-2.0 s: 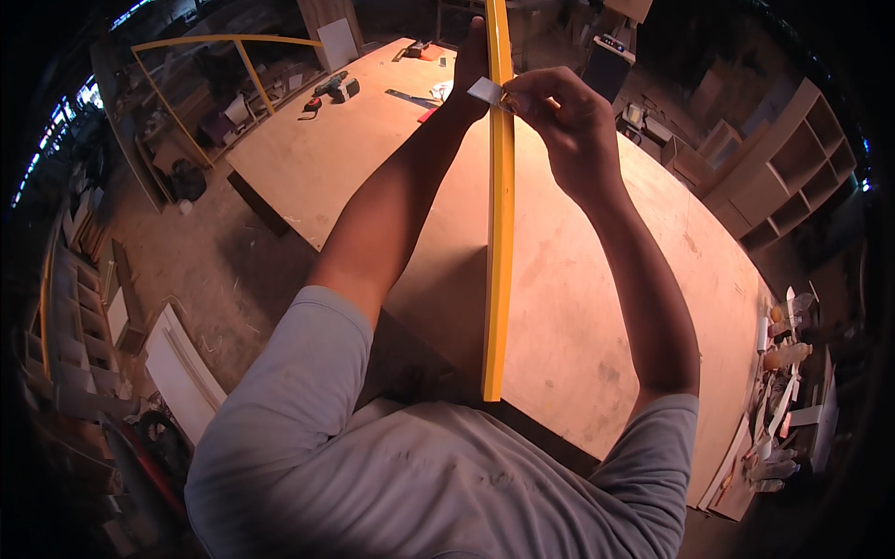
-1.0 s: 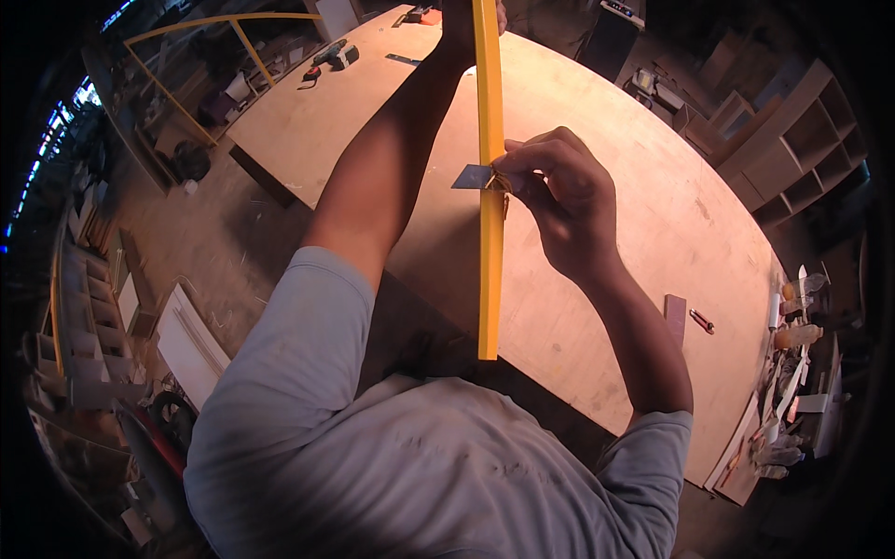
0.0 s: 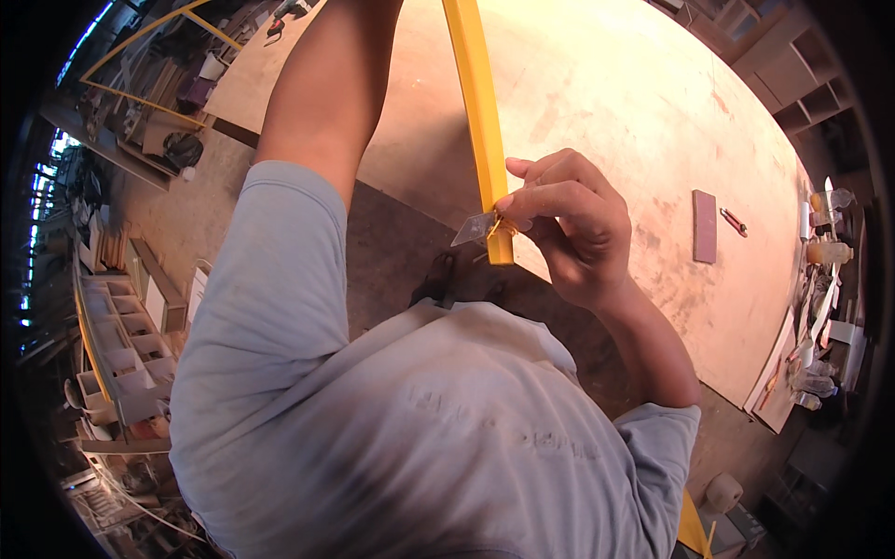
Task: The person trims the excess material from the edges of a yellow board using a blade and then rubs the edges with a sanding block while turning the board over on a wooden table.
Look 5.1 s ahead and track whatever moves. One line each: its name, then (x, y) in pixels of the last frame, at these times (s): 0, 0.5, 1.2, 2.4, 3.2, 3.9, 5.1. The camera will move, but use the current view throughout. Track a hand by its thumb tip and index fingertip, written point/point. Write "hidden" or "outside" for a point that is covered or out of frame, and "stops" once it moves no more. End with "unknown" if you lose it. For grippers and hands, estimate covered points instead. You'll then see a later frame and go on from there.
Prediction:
small metal blade: (477, 229) (491, 260) (558, 218) (549, 232) (551, 234) stops
right hand: (514, 214)/(505, 212) (522, 245)/(514, 243) (573, 248)/(565, 227) (558, 257)/(548, 241) (562, 259)/(551, 243) (564, 266)/(556, 250) (555, 269)/(563, 245)

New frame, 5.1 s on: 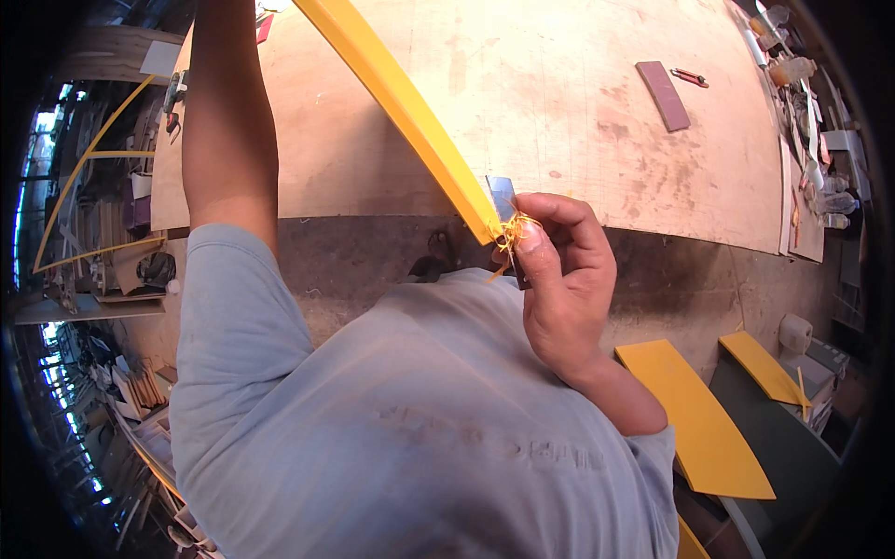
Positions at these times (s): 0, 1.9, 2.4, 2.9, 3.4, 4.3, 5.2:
white board with yellow edges: (392, 98) hidden (375, 35) (338, 50) (339, 77) (296, 152) (311, 129)
small metal blade: (503, 200) hidden (631, 187) (637, 184) (637, 184) (637, 184) (620, 172)
right hand: (522, 228)/(519, 197) (615, 377)/(618, 379) (627, 189)/(634, 188) (505, 207)/(515, 193) (534, 215)/(536, 148) (587, 162)/(606, 154) (623, 182)/(628, 180)

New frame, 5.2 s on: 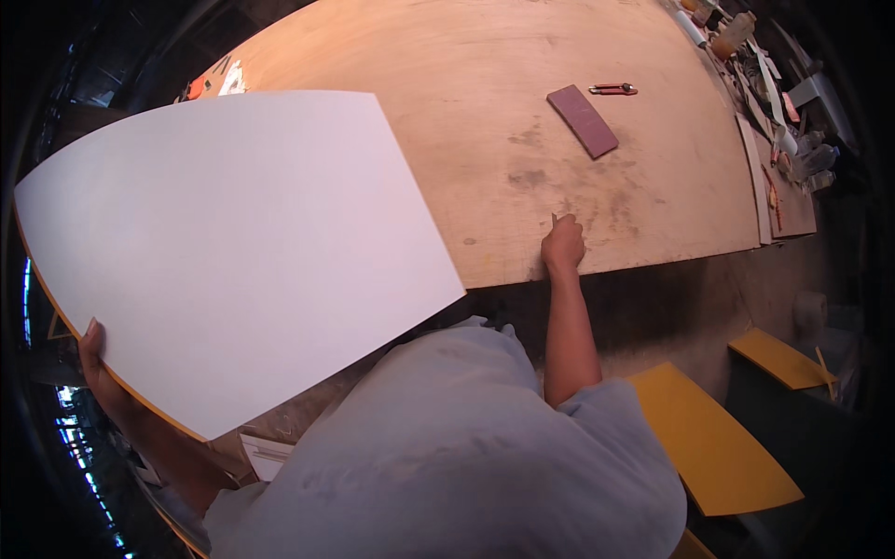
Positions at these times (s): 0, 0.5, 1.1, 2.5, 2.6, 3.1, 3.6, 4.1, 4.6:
white board with yellow edges: (245, 245) (336, 227) (432, 240) (420, 237) stops
small metal blade: (555, 219) (665, 201) (665, 201) (665, 201) (665, 201) hidden hidden hidden hidden
sanding block: (582, 122) (582, 122) (582, 122) (468, 371) (434, 372) (364, 325) (428, 375) (365, 325) (416, 335)
left hand: (94, 320)/(115, 298) (176, 281)/(197, 254) (307, 271)/(322, 262) (401, 326)/(405, 292) (398, 306)/(400, 271) (381, 240)/(384, 213) stops
right hand: (562, 228)/(568, 225) (548, 275)/(526, 251) (551, 314)/(543, 286) (490, 372)/(504, 345) (438, 370)/(472, 355) (355, 334)/(381, 324) (444, 386)/(463, 370) (361, 337)/(377, 324) (394, 336)/(416, 327)

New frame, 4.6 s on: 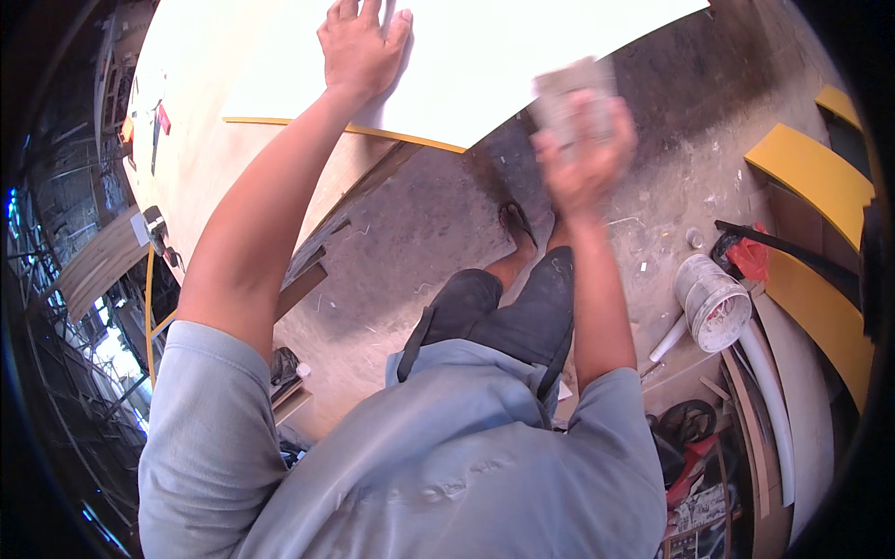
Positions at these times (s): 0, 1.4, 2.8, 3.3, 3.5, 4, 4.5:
white board with yellow edges: (468, 49) (468, 49) (468, 49) (468, 49) (468, 49) (468, 49) (448, 9)
sanding block: (576, 101) (655, 30) (580, 84) (533, 118) (586, 100) (535, 115) hidden
left hand: (408, 12)/outside (391, 23)/outside (405, 19)/outside (410, 17)/outside (408, 17)/outside (415, 103)/(401, 70) (450, 164)/(451, 130)
right hand: (527, 144)/(560, 100) (646, 63)/(673, 23) (547, 113)/(585, 73) (508, 154)/(537, 114) (525, 143)/(556, 96) (525, 150)/(535, 93) unknown

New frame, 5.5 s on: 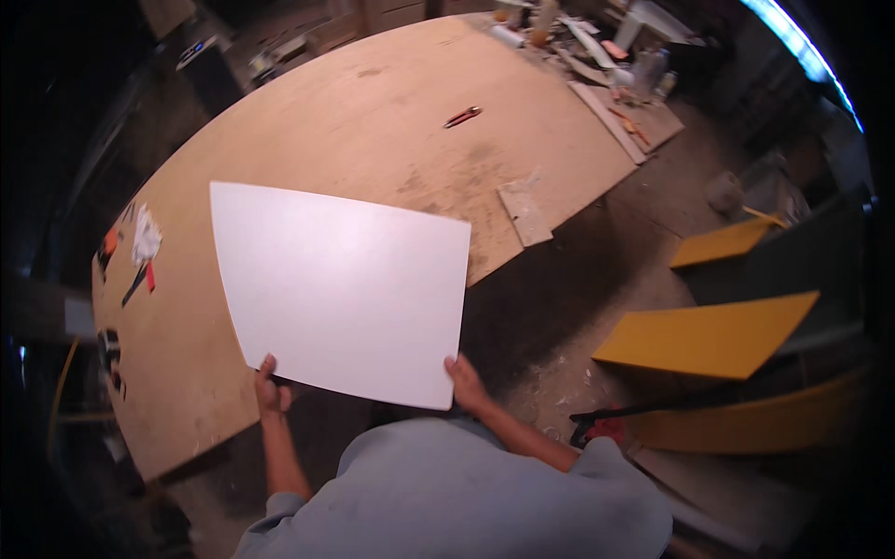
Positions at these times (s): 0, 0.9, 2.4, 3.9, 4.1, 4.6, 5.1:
white board with yellow edges: (347, 291) (375, 296) (380, 308) stops
sanding block: (524, 212) (515, 217) (408, 407) (512, 336) (442, 360) (444, 371) (359, 416)
left hand: (270, 355)/(278, 341) (275, 271)/(257, 272) (344, 306)/(332, 280) (335, 310)/(328, 284) (336, 309)/(329, 282) (340, 309)/(331, 283) (319, 356)/(318, 341)
right hand: (446, 355)/(438, 351) (505, 248)/(531, 230) (402, 413)/(420, 394) (496, 339)/(526, 322) (435, 373)/(456, 351) (414, 390)/(428, 371) (375, 422)/(380, 401)

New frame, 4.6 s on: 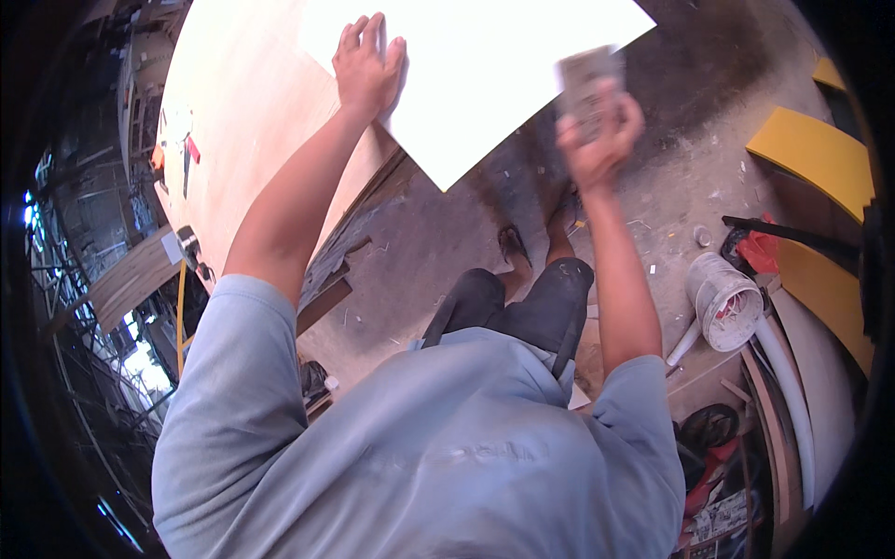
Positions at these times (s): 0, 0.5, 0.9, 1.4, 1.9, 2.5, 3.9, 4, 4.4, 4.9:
white board with yellow edges: (475, 56) (475, 56) (475, 56) (454, 19) (462, 11) outside (458, 65) stops
sanding block: (592, 91) (456, 189) (537, 123) hidden outside outside outside outside (360, 225) (385, 217)
left hand: (402, 44)/(379, 17) (380, 114)/(376, 95) (421, 200)/(406, 180) (502, 158)/(490, 121) (416, 119)/(401, 153) (243, 99)/(265, 114) (326, 114)/(305, 100) (328, 111)/(306, 97) (324, 102)/(302, 92) (323, 100)/(302, 91)
right hand: (543, 140)/(563, 101) (486, 200)/(489, 162) (540, 158)/(550, 106) unknown

